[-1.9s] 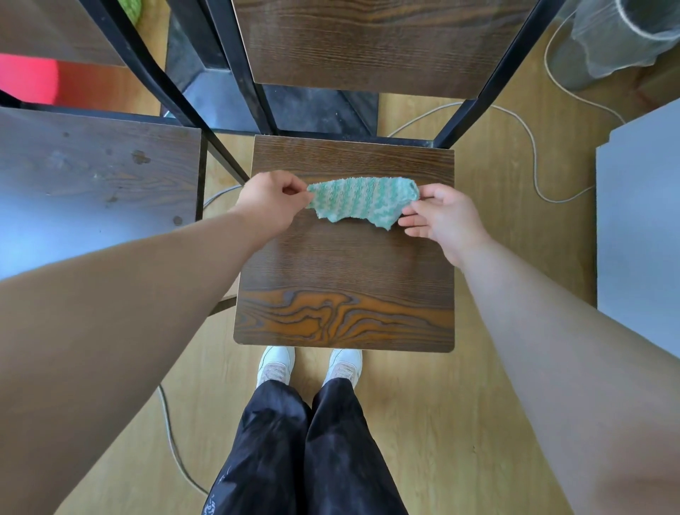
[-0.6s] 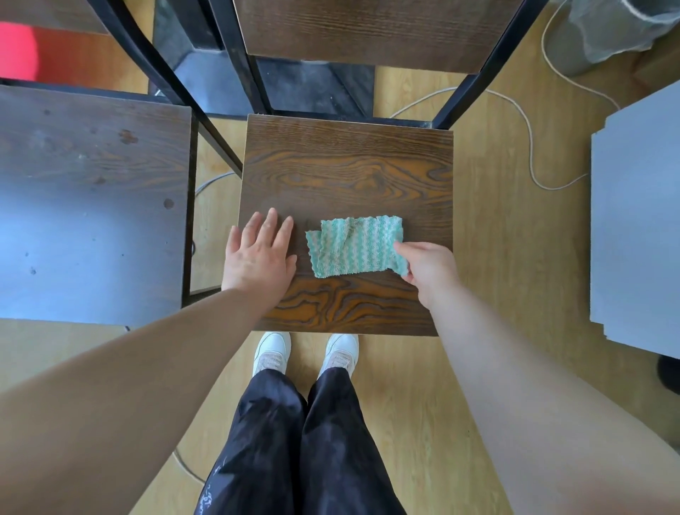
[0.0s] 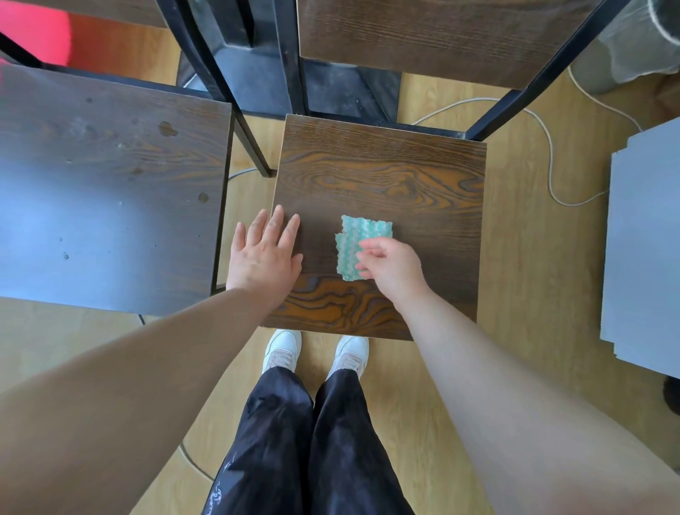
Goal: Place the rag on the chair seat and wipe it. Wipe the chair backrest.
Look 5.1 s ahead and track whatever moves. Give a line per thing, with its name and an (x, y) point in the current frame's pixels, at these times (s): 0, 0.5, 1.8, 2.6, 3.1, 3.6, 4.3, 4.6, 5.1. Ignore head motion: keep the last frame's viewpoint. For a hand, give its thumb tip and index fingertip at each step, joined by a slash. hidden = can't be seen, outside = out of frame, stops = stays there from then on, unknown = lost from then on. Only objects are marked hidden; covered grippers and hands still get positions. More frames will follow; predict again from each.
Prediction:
teal and white striped rag: (359, 244) (357, 240) (336, 218) (394, 326) (416, 316) (266, 303) (257, 95) outside outside
left hand: (297, 249)/(291, 211) (285, 250)/(276, 213) (270, 232)/(258, 195) (299, 313)/(296, 276) (294, 307)/(291, 271) (207, 276)/(203, 236) (182, 87)/(178, 17) (184, 7)/outside (241, 73)/(233, 11)
right hand: (363, 253)/(362, 242) (359, 248)/(357, 239) (340, 220)/(337, 212) (402, 335)/(397, 320) (424, 321)/(422, 308) (270, 305)/(270, 294) (262, 101)/(273, 80) outside outside

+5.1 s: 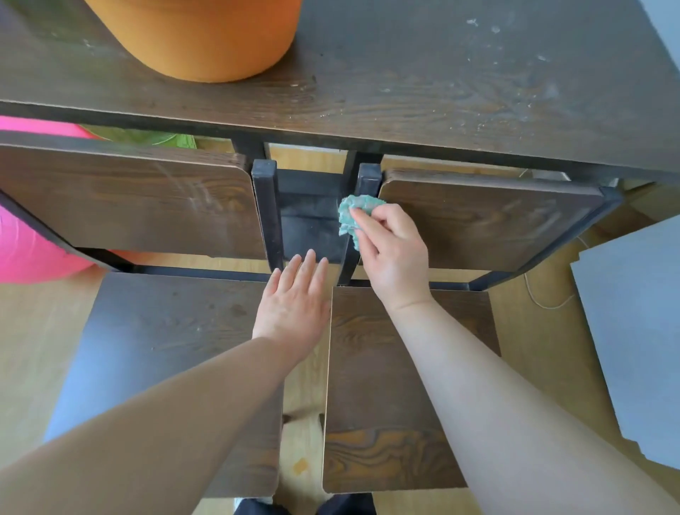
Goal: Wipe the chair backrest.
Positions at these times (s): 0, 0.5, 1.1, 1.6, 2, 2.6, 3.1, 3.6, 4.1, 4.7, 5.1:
teal and white striped rag: (359, 216) (344, 281) (364, 273) (413, 172) (403, 194) (388, 257) (391, 261) (506, 194) (468, 206) (437, 262) (473, 276)
left hand: (327, 292)/(320, 253) (324, 312)/(315, 278) (324, 297)/(315, 258) (347, 269)/(334, 227) (347, 281)/(333, 244) (343, 297)/(330, 260) (359, 278)/(347, 231) (395, 275)/(407, 221) (386, 276)/(401, 230) (409, 292)/(396, 237) (427, 295)/(404, 240)
right hand: (359, 232)/(362, 207) (347, 286)/(347, 282) (369, 286)/(365, 268) (422, 188)/(421, 165) (402, 216)/(407, 193) (387, 271)/(386, 259) (391, 280)/(394, 257) (497, 221)/(512, 186) (464, 229)/(469, 201) (438, 285)/(436, 261) (477, 295)/(475, 271)

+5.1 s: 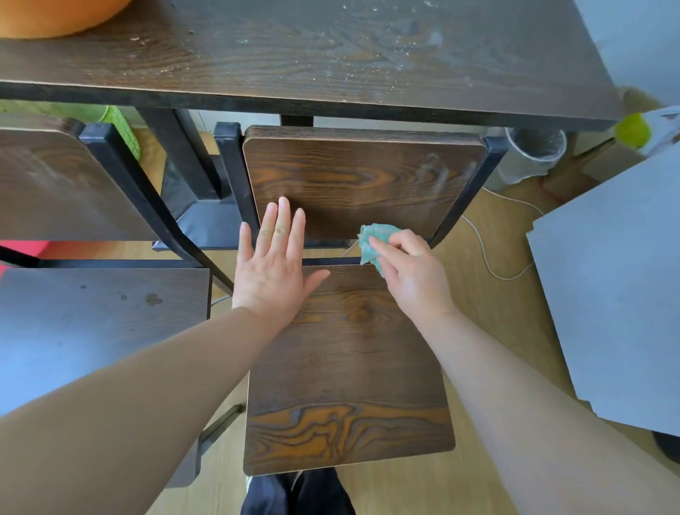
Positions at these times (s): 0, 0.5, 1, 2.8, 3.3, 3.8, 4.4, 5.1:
teal and white striped rag: (376, 242) (397, 149) (389, 213) (412, 246) (472, 205) (462, 206) (417, 266) (454, 208)
left hand: (324, 265)/(294, 208) (348, 233)/(313, 172) (342, 260)/(311, 210) (338, 273)/(333, 226) (347, 277)/(339, 226) (350, 284)/(343, 234) (341, 298)/(331, 253) (314, 276)/(307, 220)
right hand: (381, 261)/(377, 237) (401, 176)/(400, 145) (393, 235)/(391, 211) (410, 253)/(405, 252) (476, 221)/(467, 206) (471, 217)/(462, 205) (420, 269)/(417, 262) (461, 223)/(464, 198)

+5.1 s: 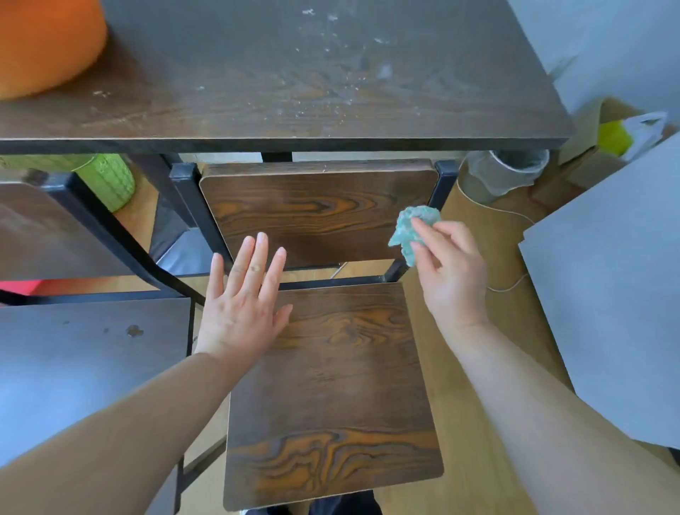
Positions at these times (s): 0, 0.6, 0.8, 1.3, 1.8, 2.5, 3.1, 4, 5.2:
teal and white striped rag: (412, 230) (357, 181) (343, 189) (315, 263) (397, 269) (345, 248) (265, 263) (388, 258) (288, 268)
left hand: (282, 303)/(271, 249) (259, 297)/(244, 242) (259, 303)/(245, 249) (266, 307)/(255, 256) (277, 313)/(267, 262) (259, 299)/(244, 248) (233, 307)/(211, 257) (259, 314)/(239, 266) (229, 323)/(201, 274)
right hand: (420, 245)/(420, 221) (358, 196)/(366, 167) (346, 203)/(352, 178) (319, 273)/(317, 257) (398, 279)/(403, 264) (347, 253)/(352, 243) (266, 266)/(270, 257) (390, 265)/(394, 254) (290, 272)/(295, 259)

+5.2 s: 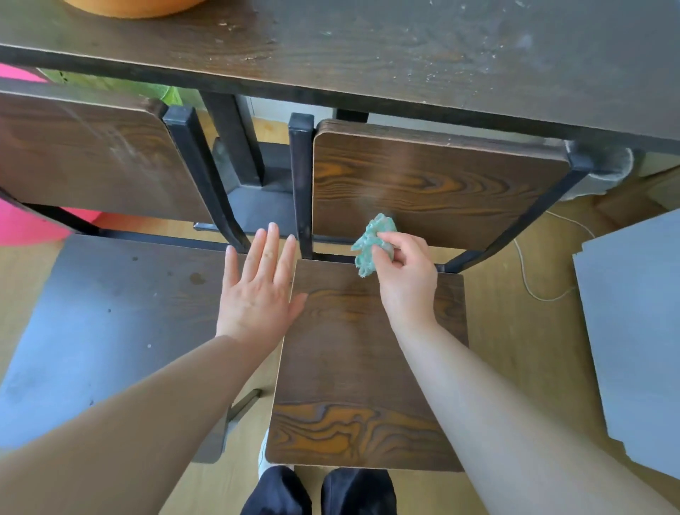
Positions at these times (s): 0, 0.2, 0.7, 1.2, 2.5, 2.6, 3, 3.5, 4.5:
teal and white striped rag: (373, 243) (442, 235) (594, 144) (508, 139) (293, 131) (294, 138) (394, 294) (431, 322) (428, 282)
left hand: (304, 288)/(286, 234) (337, 293)/(326, 237) (375, 283)/(369, 226) (378, 267)/(369, 207) (297, 248)/(267, 184) (294, 253)/(268, 191) (318, 291)/(300, 237) (369, 323)/(358, 276) (370, 322)/(357, 281)
right hand: (375, 247)/(382, 234) (445, 236)/(453, 226) (608, 142)/(607, 130) (524, 138)/(521, 127) (297, 117)/(291, 111) (298, 128)/(292, 118) (398, 281)/(398, 269) (436, 311)/(433, 303) (436, 288)/(431, 273)

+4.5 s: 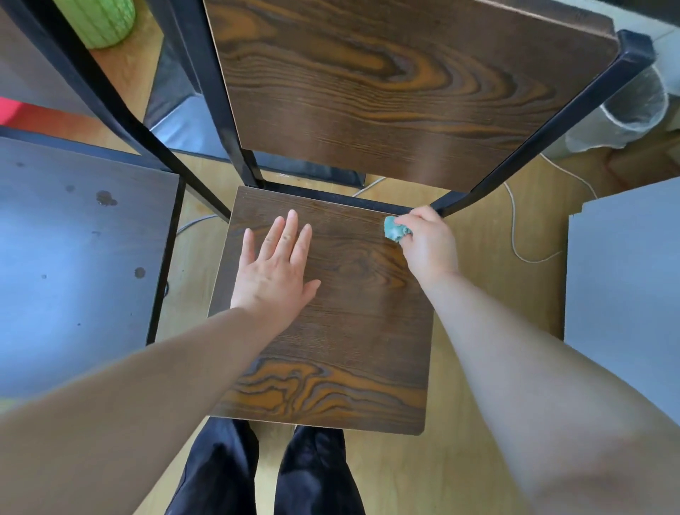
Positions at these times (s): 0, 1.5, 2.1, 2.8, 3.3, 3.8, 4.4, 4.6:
teal and white striped rag: (396, 228) (381, 206) (333, 197) (274, 182) (269, 196) (300, 221) (290, 215) (255, 209)
left hand: (316, 271)/(303, 218) (321, 276)/(305, 225) (282, 269)/(262, 223) (262, 270)/(236, 222) (247, 286)/(221, 237) (235, 296)/(212, 244) (221, 275)/(196, 225) (211, 270)/(184, 221)
right hand: (404, 236)/(402, 218) (384, 206)/(383, 201) (338, 197)/(334, 192) (269, 184)/(268, 178) (267, 194)/(265, 185) (303, 212)/(306, 198) (291, 219)/(299, 198) (259, 213)/(266, 192)

